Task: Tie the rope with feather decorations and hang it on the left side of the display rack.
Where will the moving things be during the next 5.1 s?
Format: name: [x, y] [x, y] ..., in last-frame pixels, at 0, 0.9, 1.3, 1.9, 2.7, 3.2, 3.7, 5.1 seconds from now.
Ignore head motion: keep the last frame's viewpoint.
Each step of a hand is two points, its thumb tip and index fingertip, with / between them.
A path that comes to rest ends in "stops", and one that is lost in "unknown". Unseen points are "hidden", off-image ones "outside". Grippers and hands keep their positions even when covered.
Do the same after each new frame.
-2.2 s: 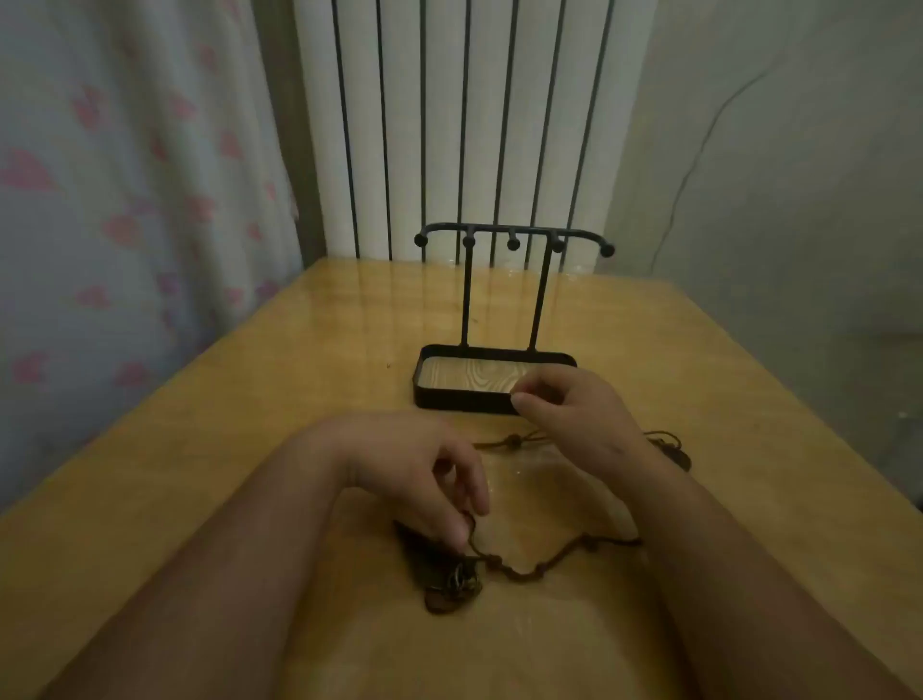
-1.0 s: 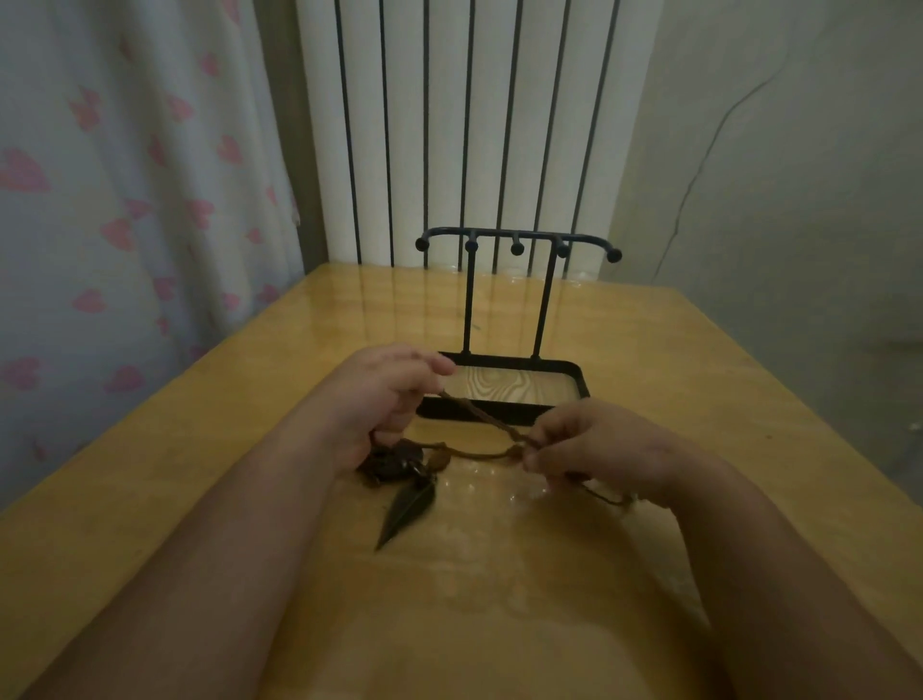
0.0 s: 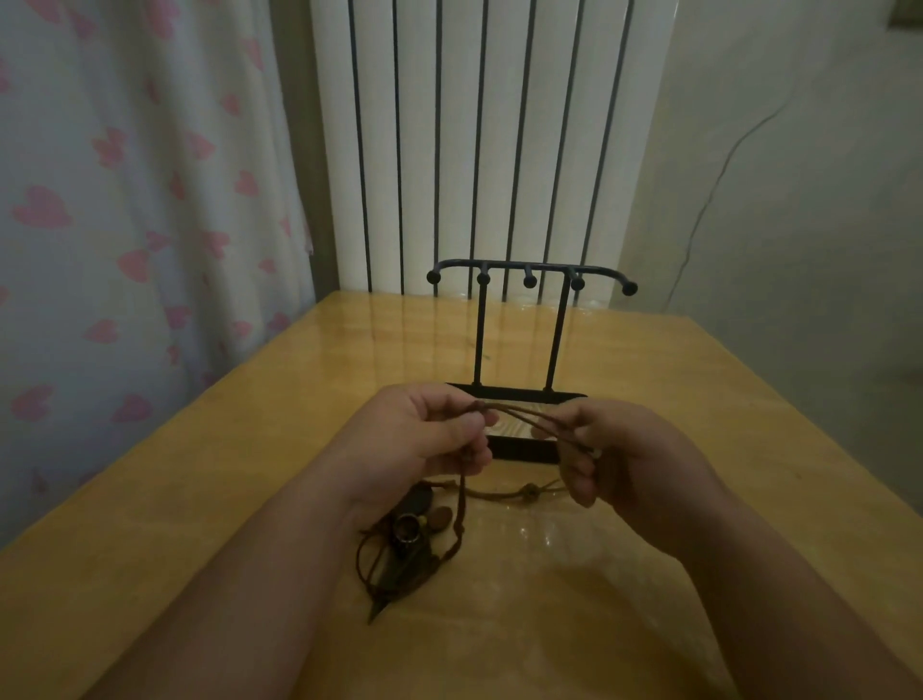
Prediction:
brown cord necklace with feather pendant: [456, 512] [452, 510] [463, 512] [492, 525] [507, 529] [495, 538] [493, 533] [490, 548]
left hand: [480, 430]/[496, 428] [499, 442]/[510, 428] [501, 417]/[499, 404] [533, 448]/[513, 412] [518, 421]/[523, 420] [517, 424]/[524, 423] [517, 435]/[530, 437] [507, 440]/[509, 449]
right hand: [569, 437]/[530, 439] [557, 417]/[543, 393] [541, 426]/[523, 437] [537, 422]/[518, 424] [531, 416]/[516, 431] [532, 418]/[526, 451] [523, 428]/[516, 457] [519, 438]/[516, 444]

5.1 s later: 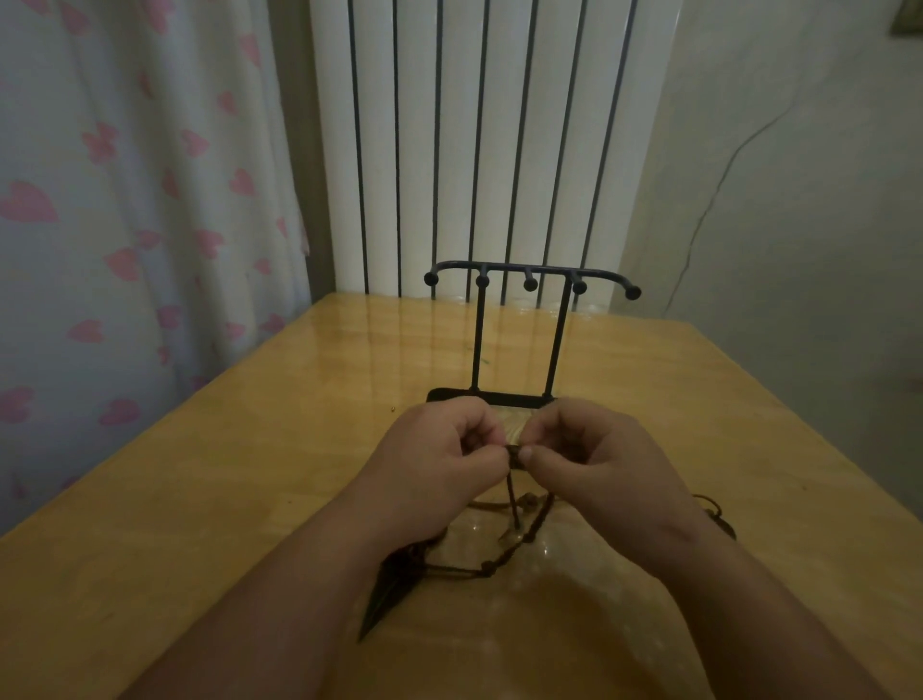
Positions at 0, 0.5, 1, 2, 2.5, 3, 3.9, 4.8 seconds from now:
left hand: [506, 449]/[509, 459] [504, 460]/[506, 468] [509, 460]/[513, 471] [498, 438]/[501, 449] [504, 445]/[507, 457] [504, 447]/[507, 465] [501, 422]/[522, 448] [508, 442]/[515, 455]
right hand: [519, 447]/[515, 454] [505, 461]/[510, 465] [506, 463]/[515, 473] [509, 443]/[507, 447] [504, 450]/[507, 457] [502, 451]/[499, 456] [522, 420]/[515, 436] [505, 458]/[503, 459]

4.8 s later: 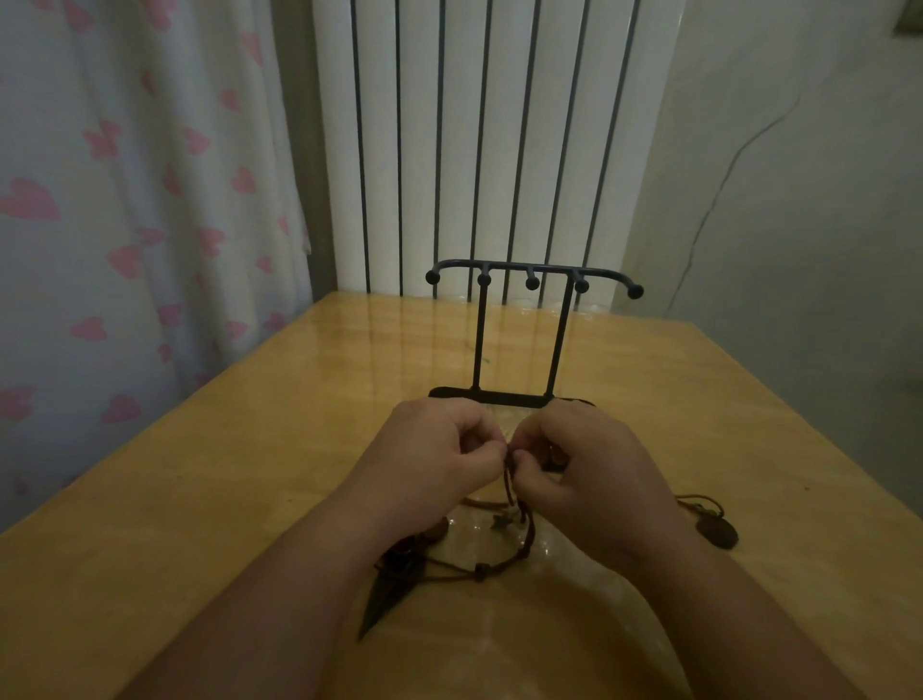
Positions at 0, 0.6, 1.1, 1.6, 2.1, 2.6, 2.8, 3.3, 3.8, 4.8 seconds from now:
brown cord necklace with feather pendant: [482, 569] [481, 551] [483, 559] [478, 541] [481, 550] [481, 548] [479, 542] stops
left hand: [509, 441]/[516, 454] [493, 408]/[517, 427] [509, 427]/[519, 431] [477, 414]/[498, 419] [493, 412]/[509, 419] [487, 420]/[505, 420] [489, 414]/[500, 415] [503, 431]/[516, 437] [488, 429]/[503, 422] [484, 420]/[501, 417]
right hand: [506, 457]/[505, 458] [522, 414]/[509, 423] [514, 431]/[507, 439] [513, 419]/[500, 424] [519, 415]/[511, 417] [543, 447]/[527, 411] [516, 444]/[504, 426] [530, 421]/[518, 428] [544, 432]/[517, 415] [518, 432]/[507, 438]

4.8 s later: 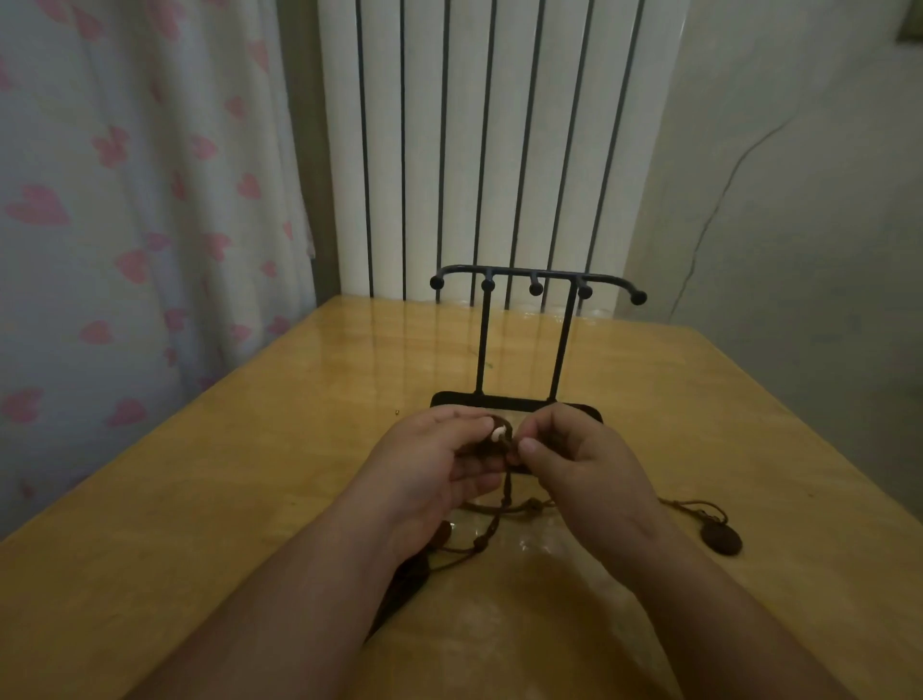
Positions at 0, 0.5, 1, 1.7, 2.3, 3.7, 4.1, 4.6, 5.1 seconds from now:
brown cord necklace with feather pendant: [480, 541] [482, 536] [482, 549] [479, 544] [482, 521] [482, 516] [482, 538] [487, 551] [487, 545]
left hand: [487, 425]/[504, 422] [483, 428]/[504, 425] [504, 437]/[529, 425] [514, 427]/[504, 420] [485, 404]/[511, 410] [510, 426]/[522, 426] [507, 435]/[524, 441] [514, 449]/[528, 457] [512, 436]/[533, 458]
right hand: [521, 437]/[510, 443] [524, 414]/[514, 424] [576, 396]/[557, 392] [531, 438]/[520, 422] [522, 449]/[526, 444] [528, 427]/[530, 421] [518, 450]/[513, 447] [512, 457]/[508, 459] [525, 444]/[518, 454]

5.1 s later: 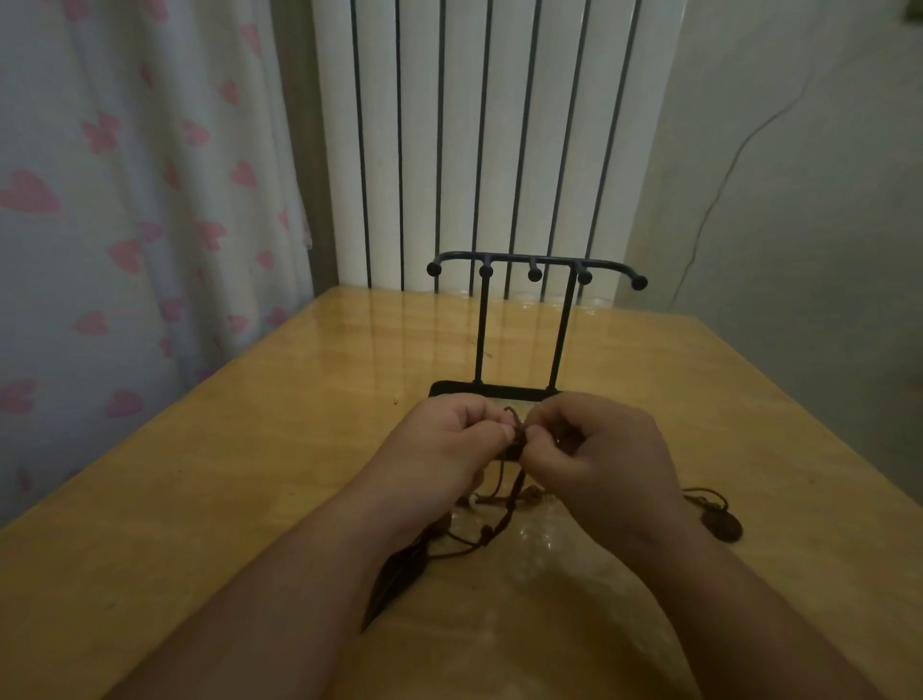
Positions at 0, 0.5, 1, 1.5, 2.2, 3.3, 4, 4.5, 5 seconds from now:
brown cord necklace with feather pendant: [486, 533] [480, 518] [480, 531] [479, 516] [477, 515] [483, 523] [482, 526] [474, 505] [472, 497]
left hand: [511, 423]/[532, 445] [508, 410]/[517, 416] [503, 423]/[521, 439] [509, 411]/[517, 417] [506, 411]/[531, 430] [511, 420]/[519, 423] [508, 427]/[515, 450] [499, 411]/[512, 430] [503, 409]/[519, 429]
right hand: [524, 431]/[517, 441] [519, 416]/[507, 412] [515, 429]/[512, 443] [517, 406]/[506, 413] [520, 416]/[514, 428] [518, 435]/[527, 437] [510, 447]/[520, 453] [522, 414]/[512, 421] [536, 411]/[525, 434]

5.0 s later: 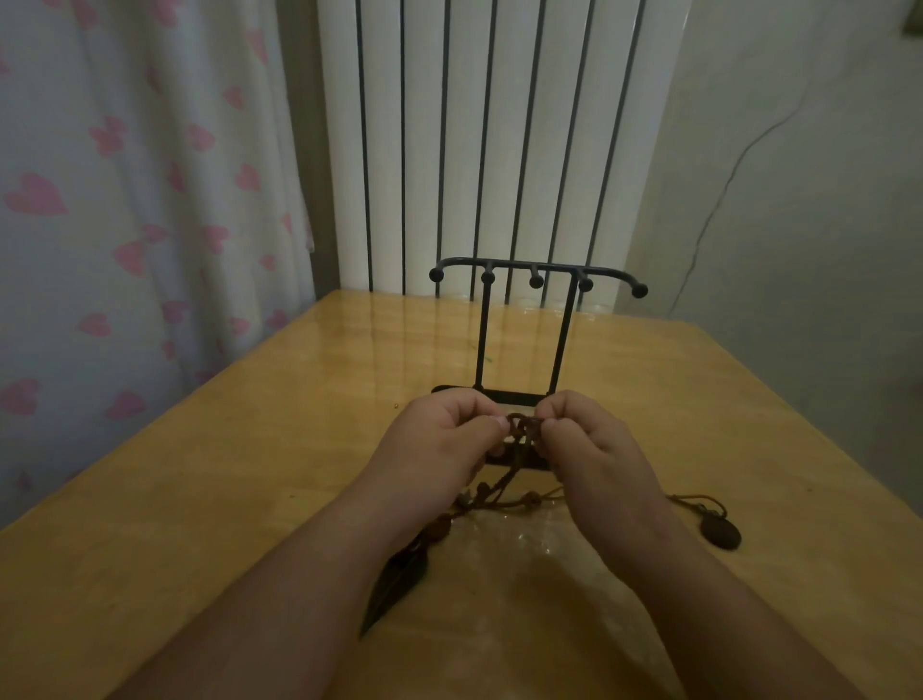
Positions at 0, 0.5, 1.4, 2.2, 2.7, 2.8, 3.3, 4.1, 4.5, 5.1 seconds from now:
left hand: [504, 415]/[520, 435] [507, 412]/[519, 430] [478, 403]/[496, 409] [494, 428]/[512, 418] [503, 442]/[514, 424] [503, 442]/[514, 423] [501, 427]/[516, 415] [495, 435]/[514, 409] [487, 443]/[516, 412] [493, 428]/[506, 386]
right hand: [537, 418]/[526, 440] [523, 423]/[517, 415] [536, 434]/[531, 415] [552, 436]/[523, 449] [517, 429]/[513, 464] [524, 414]/[507, 461] [526, 419]/[519, 447] [551, 410]/[533, 410] [570, 401]/[544, 401] [600, 395]/[584, 382]

